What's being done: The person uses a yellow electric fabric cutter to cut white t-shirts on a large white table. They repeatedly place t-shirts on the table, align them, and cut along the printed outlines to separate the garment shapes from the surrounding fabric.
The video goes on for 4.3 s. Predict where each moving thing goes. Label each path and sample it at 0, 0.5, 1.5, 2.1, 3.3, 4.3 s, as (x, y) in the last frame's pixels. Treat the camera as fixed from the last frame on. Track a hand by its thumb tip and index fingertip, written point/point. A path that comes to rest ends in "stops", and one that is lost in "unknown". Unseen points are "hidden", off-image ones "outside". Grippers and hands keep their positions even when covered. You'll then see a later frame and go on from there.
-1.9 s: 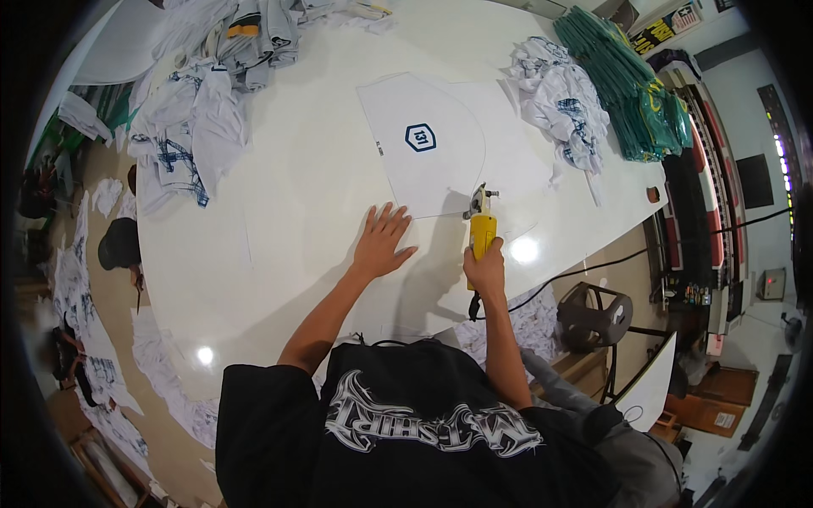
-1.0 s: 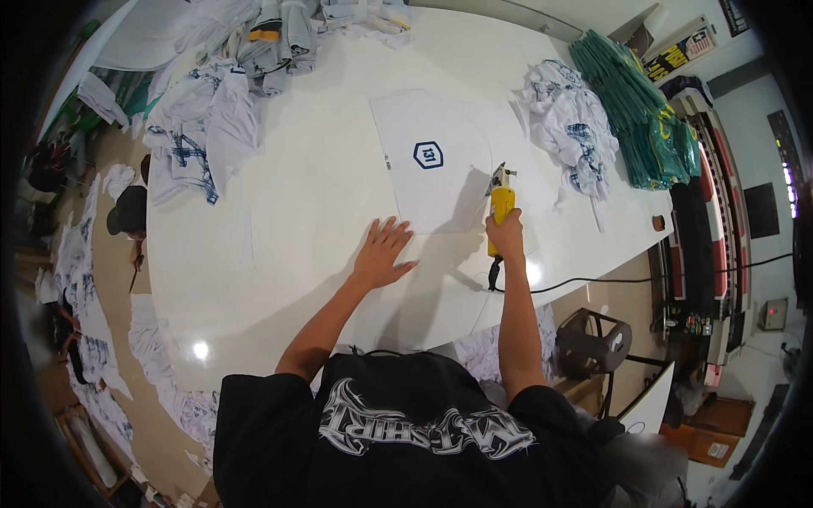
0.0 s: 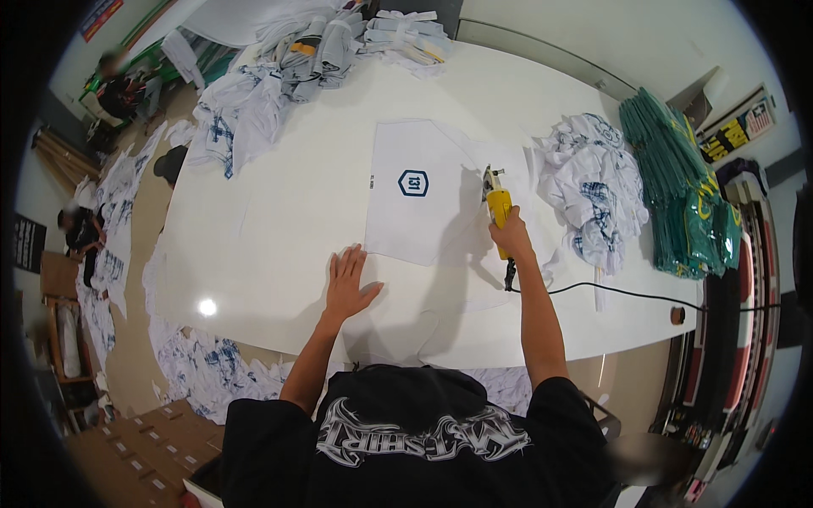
yellow electric fabric cutter: (498, 204) (496, 183) (474, 149) (459, 134) (451, 262) (381, 337)
white sleeve piece with hexagon logo: (419, 189) (420, 188) (417, 189) (416, 188) (278, 247) (296, 254)
left hand: (380, 284)/(364, 253) (381, 281)/(356, 251) (392, 246)/(365, 227) (407, 248)/(375, 226) (332, 263)/(297, 239) (312, 307)/(295, 251)
right hand: (493, 225)/(511, 215) (496, 205)/(511, 190) (485, 169)/(489, 145) (469, 155)/(474, 131) (461, 286)/(471, 259) (370, 361)/(394, 347)

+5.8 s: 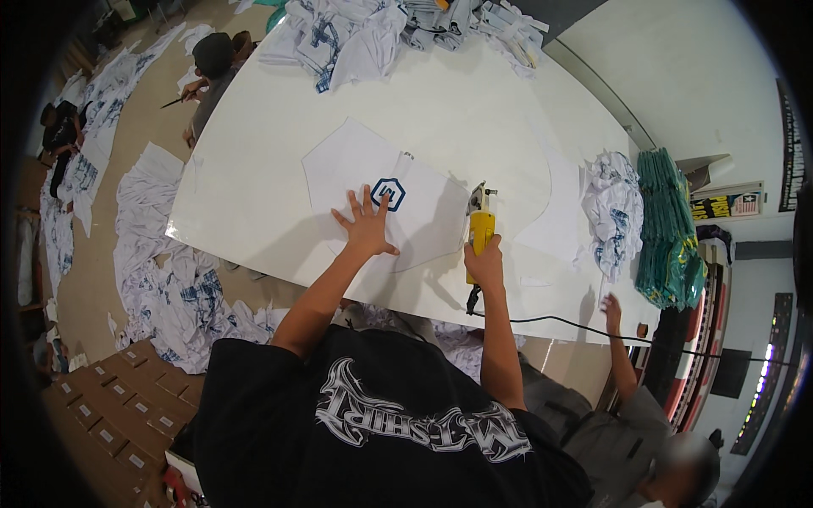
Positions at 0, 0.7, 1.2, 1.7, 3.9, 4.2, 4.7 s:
yellow electric fabric cutter: (481, 227) (502, 248) (510, 253) (565, 262) (555, 247) (573, 260) (580, 270)
right hand: (469, 246)/(489, 241) (504, 245)/(508, 249) (493, 265)/(497, 267) (530, 271)/(527, 272) (531, 246)/(528, 248) (545, 260)/(547, 263) (603, 242)/(604, 247)

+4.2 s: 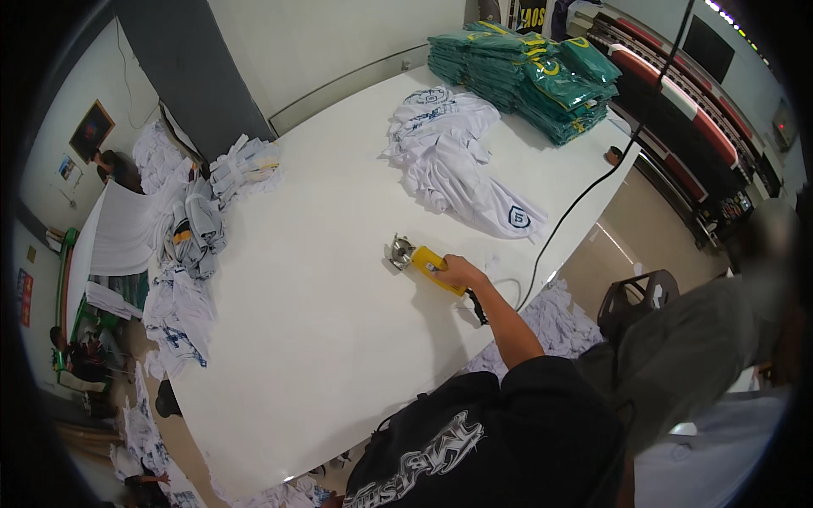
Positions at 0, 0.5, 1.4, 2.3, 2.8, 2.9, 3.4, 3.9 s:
yellow electric fabric cutter: (427, 263) (444, 262) stops
white shirt fabric with blue crane print: (467, 185) (461, 185) (104, 116) (162, 376) (219, 371) (222, 360) (205, 314) (186, 300)
left hand: (326, 472)/(331, 477) (375, 467)/(382, 470) (178, 135)/(92, 152) (43, 305)/(58, 314) (164, 324)/(153, 330) (177, 324)/(177, 330) (118, 313)/(119, 297) unknown
right hand: (430, 275)/(445, 267) (466, 181)/(476, 180) (90, 51)/(90, 60) (160, 400)/(126, 353) (134, 272)/(125, 276) (139, 241)/(124, 244) (187, 160)/(180, 163) (281, 76)/(250, 56)

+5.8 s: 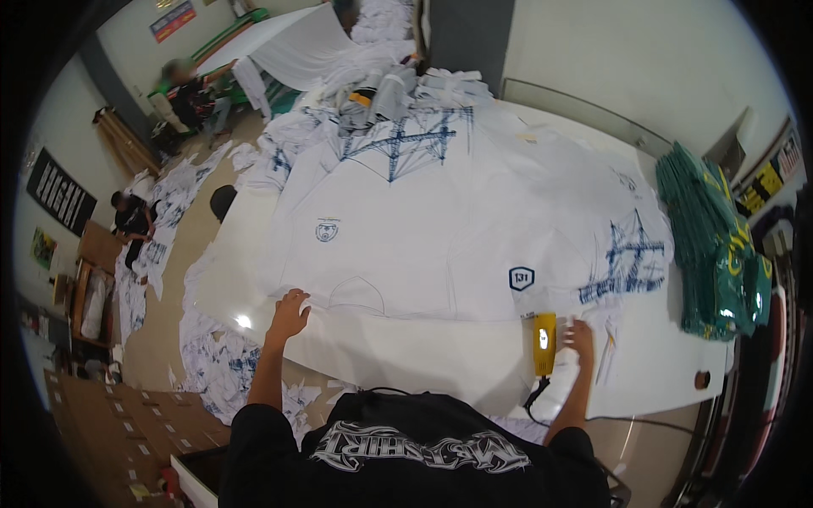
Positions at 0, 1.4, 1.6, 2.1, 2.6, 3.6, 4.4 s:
yellow electric fabric cutter: (544, 342) (456, 377) (460, 360) (466, 334) (462, 305) (478, 260) (508, 251)
white shirt fabric with blue crane print: (413, 216) (415, 239) hidden hidden hidden (397, 234) (395, 236)
left hand: (309, 310)/(308, 298) (402, 323)/(390, 276) unknown
right hand: (575, 322)/(569, 323) (469, 401)/(493, 391) (473, 381)/(496, 372) (478, 355)/(499, 344) (474, 327)/(493, 319) (474, 273)/(501, 271) (499, 256)/(526, 259)

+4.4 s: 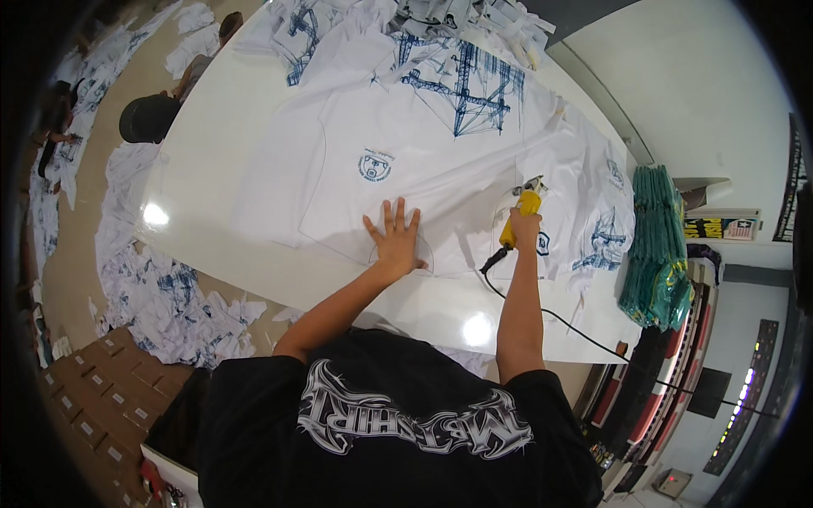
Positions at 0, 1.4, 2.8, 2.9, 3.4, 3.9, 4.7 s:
yellow electric fabric cutter: (525, 208) (533, 302) (526, 249) (527, 243) (531, 211) (536, 173) (537, 119)
white shirt fabric with blue crane print: (419, 159) (436, 203) (431, 201) (432, 198) (427, 198) (427, 195) (428, 187)
left hand: (424, 269)/(415, 211) (396, 277)/(375, 214) (394, 289)/(377, 221) (395, 290)/(376, 222) (394, 292)/(376, 226) (395, 296)/(376, 226) (397, 298)/(375, 232)
right hand: (513, 209)/(530, 217) (526, 316)/(538, 307) (519, 265)/(530, 262) (519, 259)/(531, 256) (524, 224)/(535, 224) (528, 184)/(540, 185) (530, 125)/(543, 126)

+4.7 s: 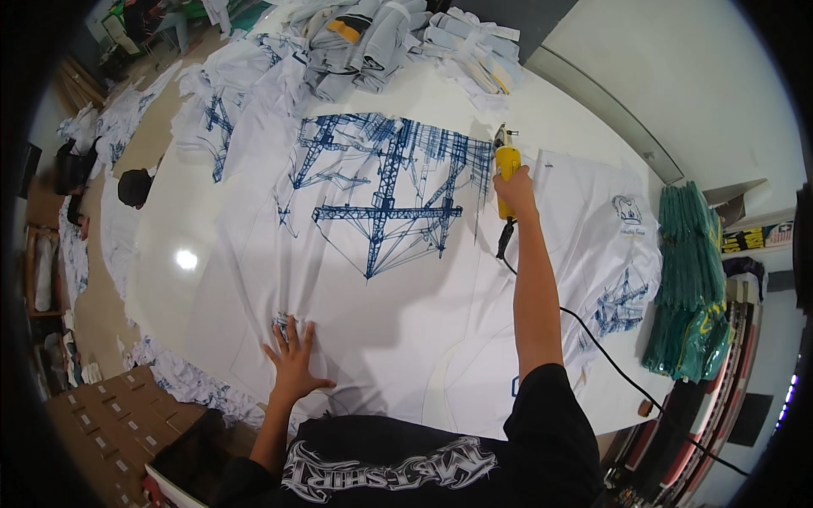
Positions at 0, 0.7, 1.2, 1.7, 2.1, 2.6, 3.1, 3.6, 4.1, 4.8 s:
yellow electric fabric cutter: (508, 165) (571, 318) (602, 372) (589, 390) (527, 409) (426, 454) (400, 463) (407, 453) (429, 419) (464, 348)
white shirt fabric with blue crane print: (368, 273) (355, 262) (495, 293) (436, 202) (405, 232) (367, 290) (365, 299) (360, 301) (358, 295) (359, 287)
white fabric section with sleeve logo: (587, 267) (590, 279) (576, 321) stops
left hand: (333, 389)/(308, 326) (377, 184)/(317, 176) (531, 301)/(547, 264) (445, 191)/(420, 153) (327, 352)/(331, 287) (315, 381)/(319, 317) (316, 381)/(322, 316) (319, 382)/(324, 318) stops
right hand: (497, 176)/(519, 172) (567, 324)/(576, 316) (601, 377)/(607, 369) (583, 396)/(590, 387) (517, 421)/(532, 410) (415, 470)/(437, 461) (385, 473)/(406, 472) (392, 463)/(415, 460) (412, 431)/(436, 429) (448, 361)/(471, 361)

